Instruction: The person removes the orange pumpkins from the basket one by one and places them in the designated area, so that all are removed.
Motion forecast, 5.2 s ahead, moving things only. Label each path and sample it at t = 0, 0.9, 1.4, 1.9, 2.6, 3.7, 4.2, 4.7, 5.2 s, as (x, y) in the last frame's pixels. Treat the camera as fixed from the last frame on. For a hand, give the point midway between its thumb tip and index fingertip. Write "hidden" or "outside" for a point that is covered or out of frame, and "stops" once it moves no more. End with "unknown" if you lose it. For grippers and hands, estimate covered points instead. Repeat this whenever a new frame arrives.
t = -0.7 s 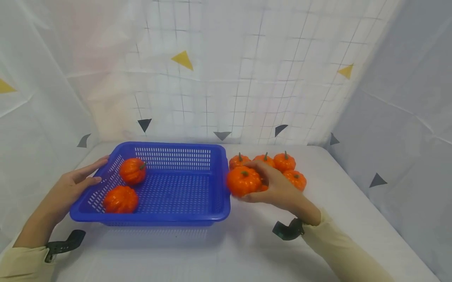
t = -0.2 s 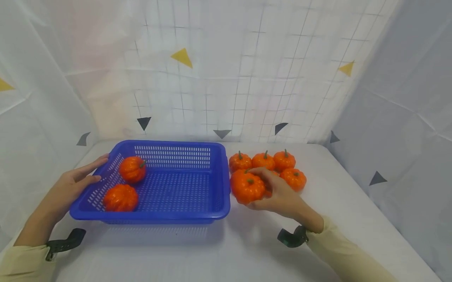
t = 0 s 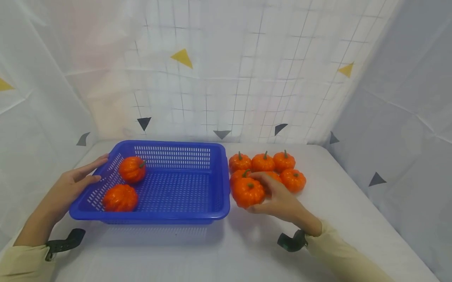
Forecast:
small orange pumpkin: (249, 192) (247, 202) (247, 205) (246, 206) (246, 206) (249, 202) stops
right hand: (252, 193) (253, 202) (252, 205) (251, 207) (252, 205) (231, 176) (188, 170) (161, 170) (145, 176)

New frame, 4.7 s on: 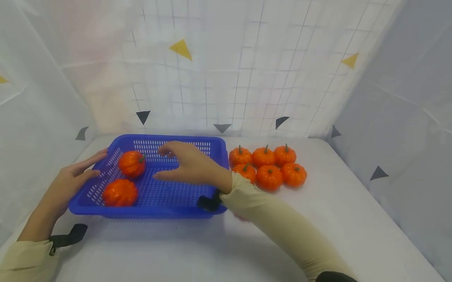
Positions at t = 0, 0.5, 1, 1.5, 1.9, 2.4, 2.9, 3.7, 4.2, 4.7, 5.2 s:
small orange pumpkin: (120, 193) (120, 193) (120, 193) (120, 193) (119, 194) (124, 193) (133, 193) (134, 187) (135, 178) (139, 168) (149, 167)
right hand: (160, 165) (144, 171) (137, 175) (123, 190) (124, 195) (126, 193) (134, 195) (135, 190) (135, 180) (139, 170) (147, 168)

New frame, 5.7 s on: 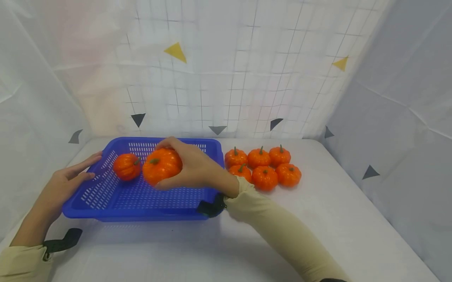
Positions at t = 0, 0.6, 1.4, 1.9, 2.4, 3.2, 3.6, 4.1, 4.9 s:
small orange pumpkin: (162, 168) (189, 168) (214, 168) (220, 169) (220, 169) (248, 177) (261, 183) (270, 190) (273, 199)
right hand: (160, 168) (186, 168) (212, 167) (218, 167) (219, 168) (249, 176) (260, 182) (271, 188) (276, 198)

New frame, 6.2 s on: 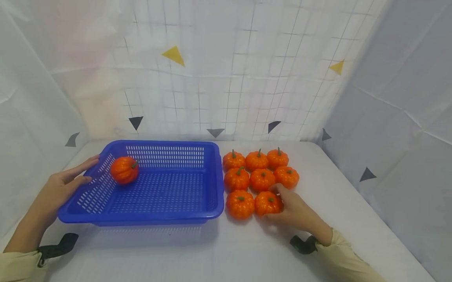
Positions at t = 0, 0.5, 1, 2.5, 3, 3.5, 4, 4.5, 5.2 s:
small orange pumpkin: (124, 170) (124, 170) (124, 170) (124, 170) (124, 170) (125, 170) (124, 172) (129, 179) (132, 169)
right hand: (271, 205) (271, 206) (270, 206) (171, 157) (145, 161) (137, 169) (132, 173) (133, 179) (134, 172)

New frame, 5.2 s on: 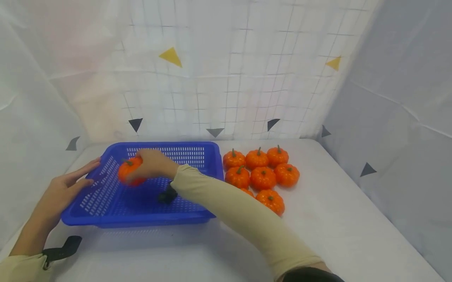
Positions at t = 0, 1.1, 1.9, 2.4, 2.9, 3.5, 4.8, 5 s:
small orange pumpkin: (133, 172) (166, 157) (196, 161) (208, 166) (225, 171) (246, 177) (285, 182) (290, 184)
right hand: (135, 174) (164, 158) (194, 160) (208, 165) (225, 169) (248, 172) (286, 179) (290, 181)

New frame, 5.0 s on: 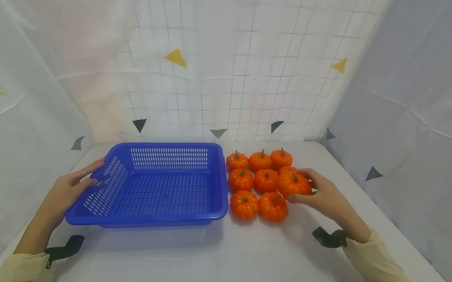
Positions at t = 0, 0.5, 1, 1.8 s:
small orange pumpkin: (294, 186) (299, 194) (299, 199) hidden
right hand: (294, 183) (301, 194) (302, 199) unknown

